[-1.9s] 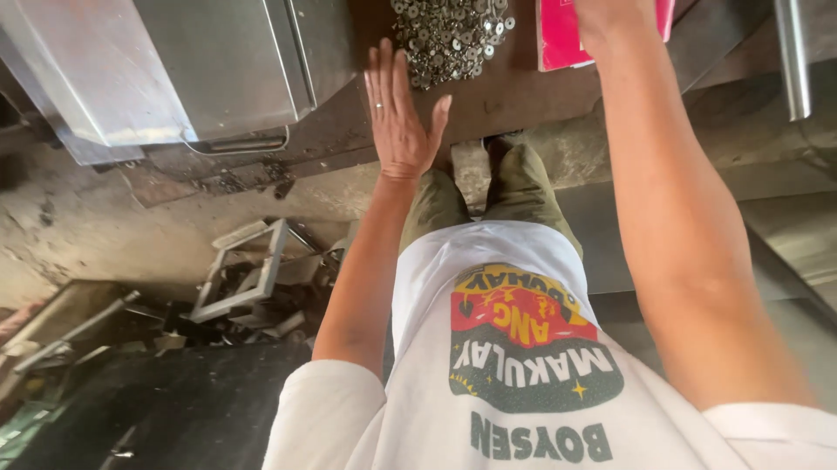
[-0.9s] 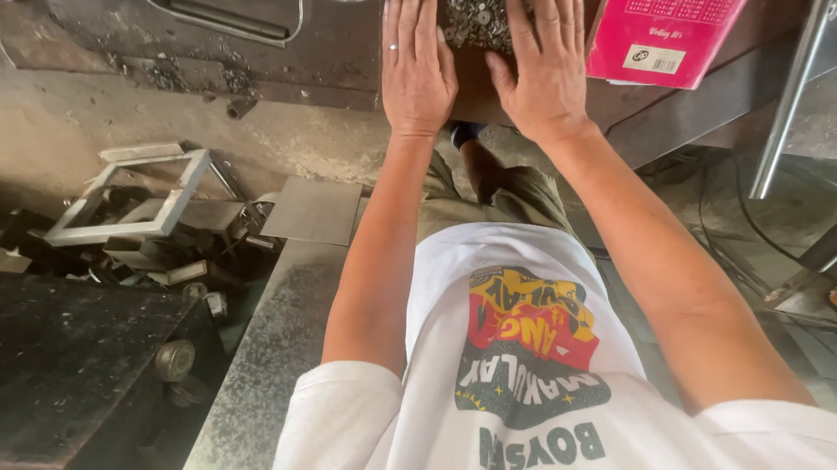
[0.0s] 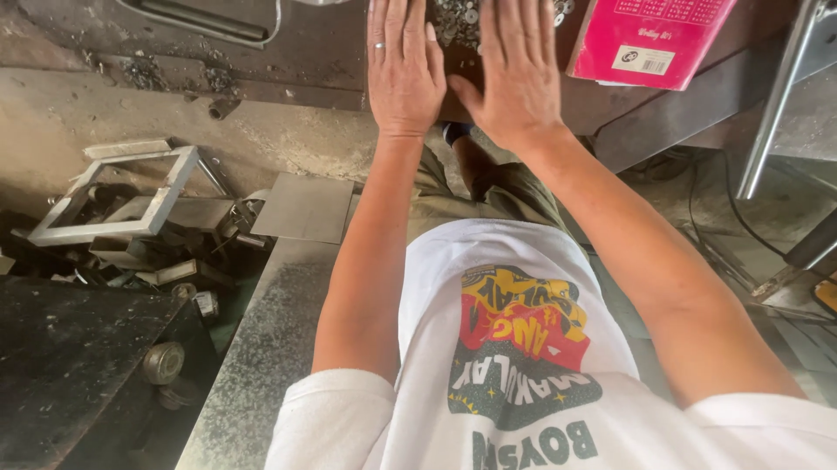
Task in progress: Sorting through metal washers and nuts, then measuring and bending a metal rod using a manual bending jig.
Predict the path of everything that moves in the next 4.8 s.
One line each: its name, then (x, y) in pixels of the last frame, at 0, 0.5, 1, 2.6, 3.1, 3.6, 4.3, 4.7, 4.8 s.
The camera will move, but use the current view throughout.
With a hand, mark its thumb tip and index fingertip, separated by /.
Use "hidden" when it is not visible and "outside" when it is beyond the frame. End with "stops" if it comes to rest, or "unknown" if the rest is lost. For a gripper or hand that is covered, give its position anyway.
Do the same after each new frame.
pile of metal washers and nuts: (466, 21) (486, 16) (509, 24) stops
left hand: (427, 29)/outside (428, 25)/outside (429, 24)/outside (443, 20)/outside (437, 22)/outside stops
right hand: (460, 80)/(495, 4) (456, 105)/(483, 30) (503, 96)/(555, 30) outside (686, 6)/(680, 17) (517, 116)/(517, 83) (506, 111)/(510, 70) (508, 111)/(514, 63) (508, 104)/(520, 60)

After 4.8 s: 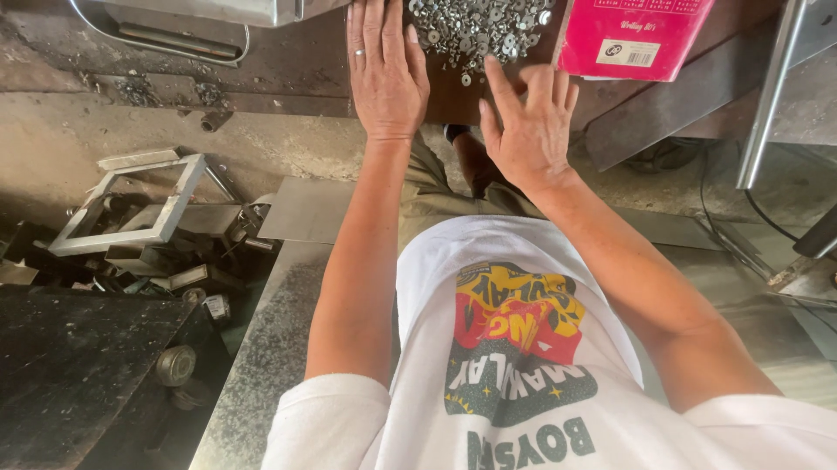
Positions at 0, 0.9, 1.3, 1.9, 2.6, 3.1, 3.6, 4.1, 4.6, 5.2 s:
pile of metal washers and nuts: (479, 29) (458, 17) (452, 16) (450, 13) (451, 26) (500, 10) (459, 15) (460, 22) (468, 22) (468, 22)
left hand: (409, 29)/outside (428, 31)/outside (419, 33)/outside stops
right hand: (486, 105)/(493, 61) (468, 51)/outside (457, 54)/(461, 0) (457, 35)/outside (480, 11)/outside (436, 33)/outside (468, 76)/(477, 21) (481, 70)/(509, 11) (485, 76)/(526, 7) (486, 54)/(491, 15)

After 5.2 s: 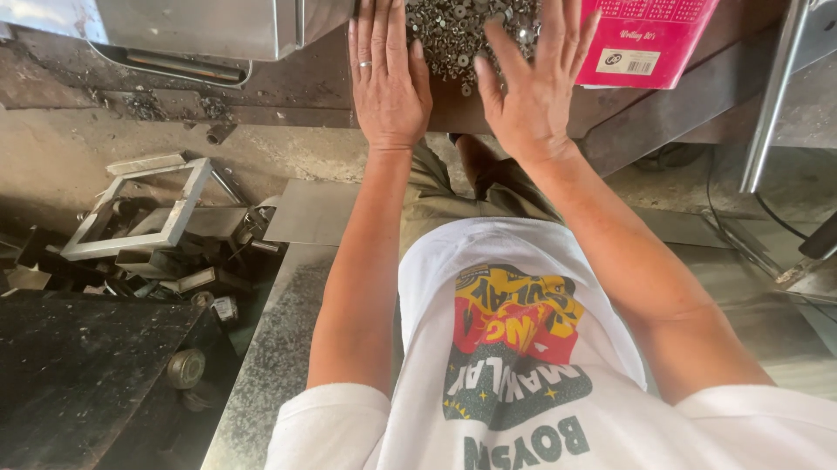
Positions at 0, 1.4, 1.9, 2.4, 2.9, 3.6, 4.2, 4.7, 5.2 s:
pile of metal washers and nuts: (466, 35) (466, 35) (472, 26) (480, 16) (481, 17) (488, 24) (484, 43) (476, 40) (476, 40)
left hand: (414, 42)/outside (413, 40)/outside (418, 44)/(397, 0) (421, 43)/outside (422, 45)/(403, 1) (427, 45)/(403, 6) (420, 48)/(401, 8) (420, 46)/(397, 3) (431, 52)/(392, 6)
right hand: (484, 66)/(488, 28) (514, 18)/(513, 6) (454, 114)/(490, 46) (432, 79)/(469, 7) (423, 78)/outside (408, 110)/(446, 28) (440, 137)/(442, 101) (472, 133)/(488, 87) (488, 92)/(506, 39)

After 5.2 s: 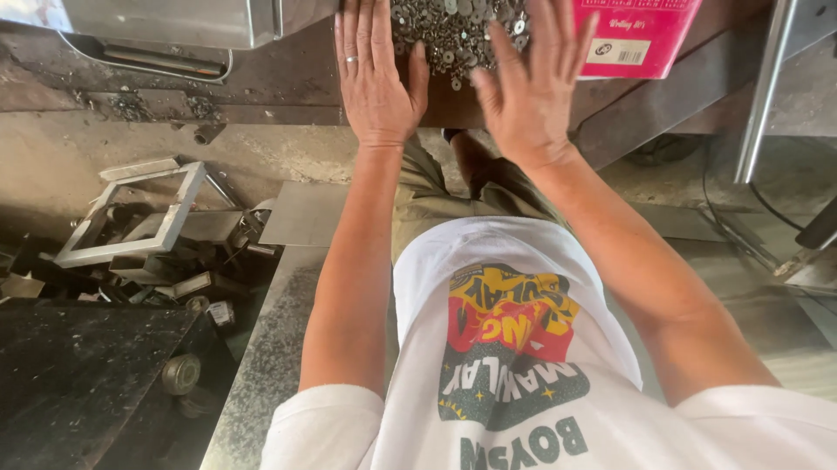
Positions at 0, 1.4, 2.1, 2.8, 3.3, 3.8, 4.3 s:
pile of metal washers and nuts: (455, 31) (455, 31) (455, 31) (481, 15) (449, 25) (455, 20) (438, 6)
left hand: (415, 40)/outside (421, 41)/outside (420, 41)/outside (407, 42)/outside (397, 39)/outside stops
right hand: (474, 80)/(490, 24) outside/(658, 4) (611, 29)/(616, 20) (372, 92)/outside (465, 18)/outside (438, 70)/outside (423, 19)/outside

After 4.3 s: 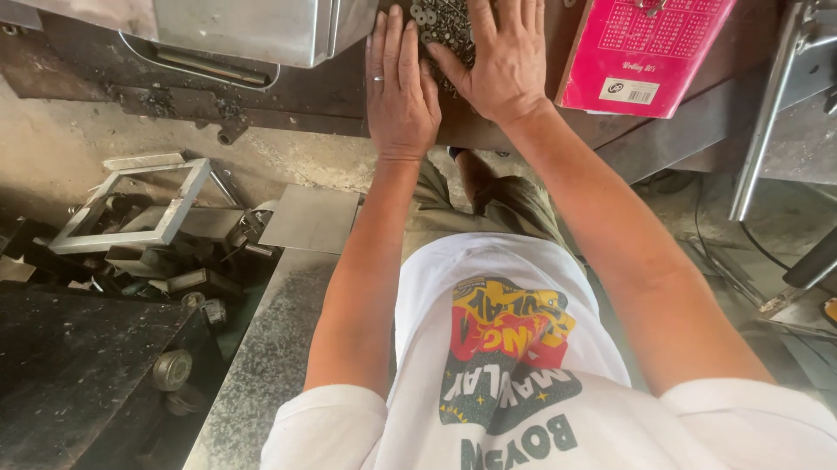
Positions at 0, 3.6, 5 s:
pile of metal washers and nuts: (458, 33) (486, 37) outside
left hand: (418, 60)/(407, 19) (427, 57)/(413, 17) (440, 63)/(416, 12)
right hand: (444, 45)/outside (542, 10)/outside (445, 60)/(451, 50)

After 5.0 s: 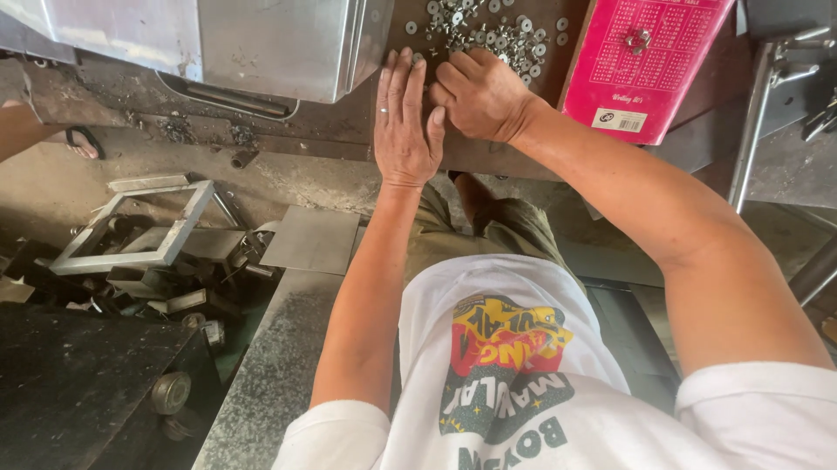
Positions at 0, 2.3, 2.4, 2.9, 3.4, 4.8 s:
pile of metal washers and nuts: (487, 42) (476, 67) (476, 67) (476, 67) (480, 51) (469, 40)
left hand: (439, 106)/(417, 60) (441, 114)/(416, 69) (441, 115)/(417, 70) (443, 119)/(415, 71) (443, 122)/(418, 71) (454, 122)/(418, 72)
right hand: (443, 100)/(448, 92) (538, 46)/(558, 11) (511, 67)/(545, 18) (445, 141)/(507, 69) (438, 99)/(436, 28) (438, 104)/(430, 79)

